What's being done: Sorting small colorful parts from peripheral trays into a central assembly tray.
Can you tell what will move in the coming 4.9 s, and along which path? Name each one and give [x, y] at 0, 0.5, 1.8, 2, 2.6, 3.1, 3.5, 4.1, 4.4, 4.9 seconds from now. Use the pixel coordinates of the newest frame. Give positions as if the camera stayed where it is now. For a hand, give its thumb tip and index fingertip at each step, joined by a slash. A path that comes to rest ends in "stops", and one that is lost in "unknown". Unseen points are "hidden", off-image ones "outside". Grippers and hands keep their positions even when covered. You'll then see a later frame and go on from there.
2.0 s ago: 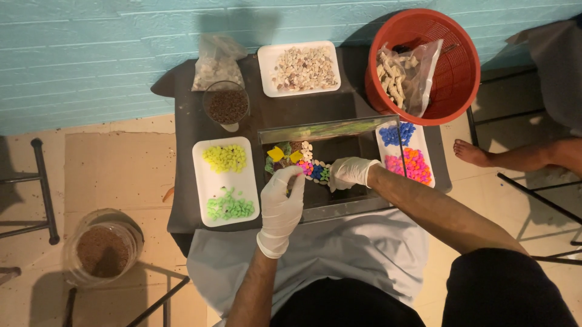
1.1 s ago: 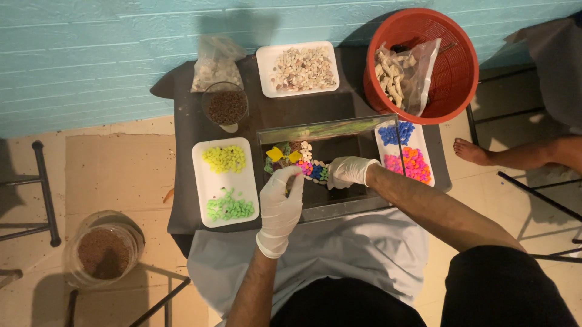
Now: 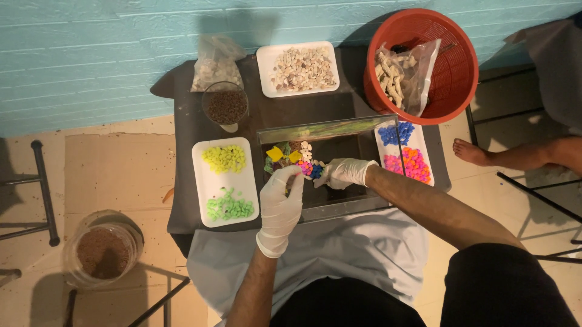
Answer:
right hand: [328, 180]/[318, 184] [330, 184]/[313, 183] [331, 161]/[317, 156] [330, 164]/[316, 160] [332, 160]/[321, 158] [336, 161]/[327, 160] [334, 155]/[330, 153] [362, 162]/[354, 156] [431, 161]/[425, 148] [417, 178]/[417, 171]

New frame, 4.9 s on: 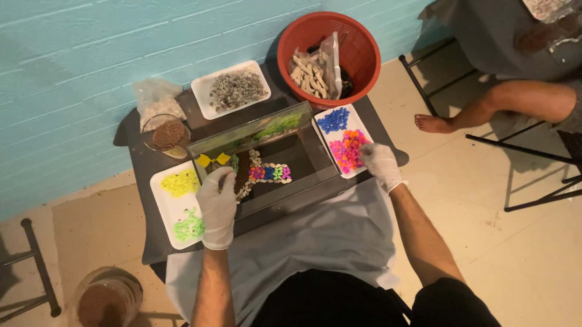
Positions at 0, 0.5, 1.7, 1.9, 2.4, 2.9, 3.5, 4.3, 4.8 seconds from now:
left hand: [230, 172]/[231, 168] [244, 174]/[243, 164] [243, 183]/[243, 174] [243, 182]/[244, 175] [241, 183]/[243, 176] [242, 183]/[243, 176] [239, 181]/[239, 174] [221, 182]/[220, 172] [218, 178]/[221, 177]
right hand: [360, 156]/[359, 149] [345, 149]/[340, 143] [359, 146]/[358, 142] [354, 156]/[352, 151] [341, 162]/[340, 158] [335, 163]/[338, 159] [342, 146]/[341, 144] [296, 170]/[301, 173] [303, 169]/[306, 174]

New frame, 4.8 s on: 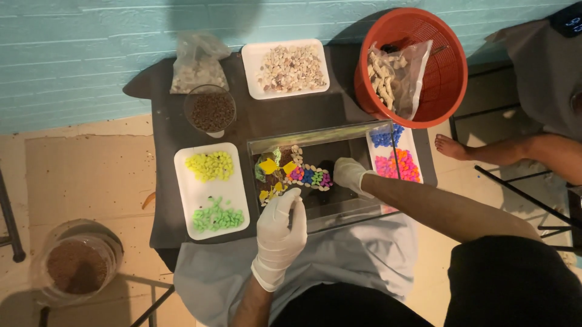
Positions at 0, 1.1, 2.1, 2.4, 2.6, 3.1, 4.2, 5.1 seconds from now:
right hand: [340, 176]/[342, 181] [337, 188]/[339, 190] [342, 190]/[339, 191] [344, 197]/[328, 198] [344, 194]/[322, 195] [346, 198]/[322, 196] [338, 189]/[322, 190] [342, 196]/[333, 192]

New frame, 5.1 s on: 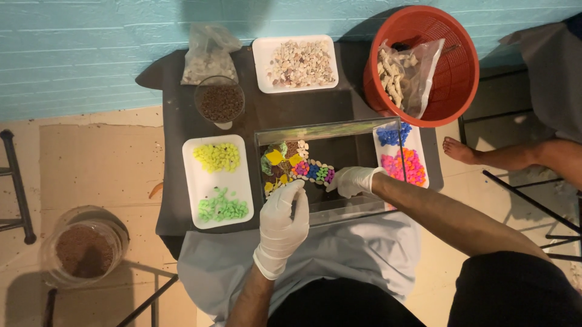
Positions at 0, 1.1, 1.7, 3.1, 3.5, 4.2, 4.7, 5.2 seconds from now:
left hand: [297, 188]/[303, 186] [296, 188]/[303, 185] [297, 187]/[303, 183] [298, 189]/[304, 185] [298, 188]/[303, 183] [304, 193]/[310, 186] [306, 191]/[308, 180] [304, 182]/[304, 173]
right hand: [347, 194]/[338, 190] [354, 195]/[347, 195] [348, 187]/[341, 191] [349, 185]/[344, 188] [353, 183]/[342, 184] [423, 157]/[419, 143] [345, 70]/[342, 64] [308, 59]/[296, 48]

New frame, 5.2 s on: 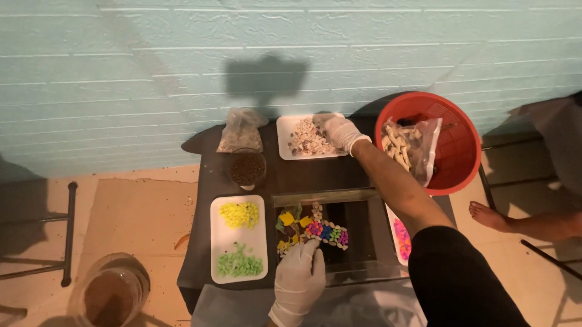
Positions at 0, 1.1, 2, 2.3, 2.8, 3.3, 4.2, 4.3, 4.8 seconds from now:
small elongated cream shell piece: hidden hidden hidden hidden hidden hidden [356, 189] [360, 207] hidden
left hand: [317, 250]/[318, 241] [319, 250]/[319, 242] [321, 251]/[320, 242] [319, 251]/[320, 243] [320, 251]/[320, 243] [320, 251]/[319, 243] [321, 258]/[320, 253] stops
right hand: [327, 135]/[316, 126] [315, 135]/[306, 136] [316, 133]/[302, 127] [320, 135]/[302, 127] [322, 133]/[302, 129] [316, 132]/[300, 127] [359, 184]/[353, 180] [365, 205]/[357, 196] [361, 225]/[360, 226]

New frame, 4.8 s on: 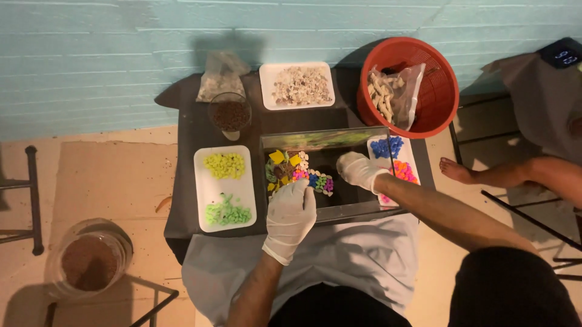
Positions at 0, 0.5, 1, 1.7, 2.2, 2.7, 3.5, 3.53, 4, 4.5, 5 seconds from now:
left hand: [306, 188]/[306, 183] [307, 186]/[307, 180] [307, 185]/[306, 180] [305, 184]/[306, 181] [306, 186]/[308, 182] [307, 186]/[310, 181] [306, 183]/[306, 177] [306, 183]/[305, 177] [305, 180]/[304, 171] stops
right hand: [343, 172]/[342, 174] [341, 179]/[343, 179] [338, 179]/[341, 178] [339, 181]/[341, 179] [338, 176]/[341, 175] [349, 174]/[351, 175] [302, 79]/[297, 81] [300, 79]/[295, 81] [291, 77]/[283, 71] [303, 77]/[291, 78] [307, 61]/[307, 62]

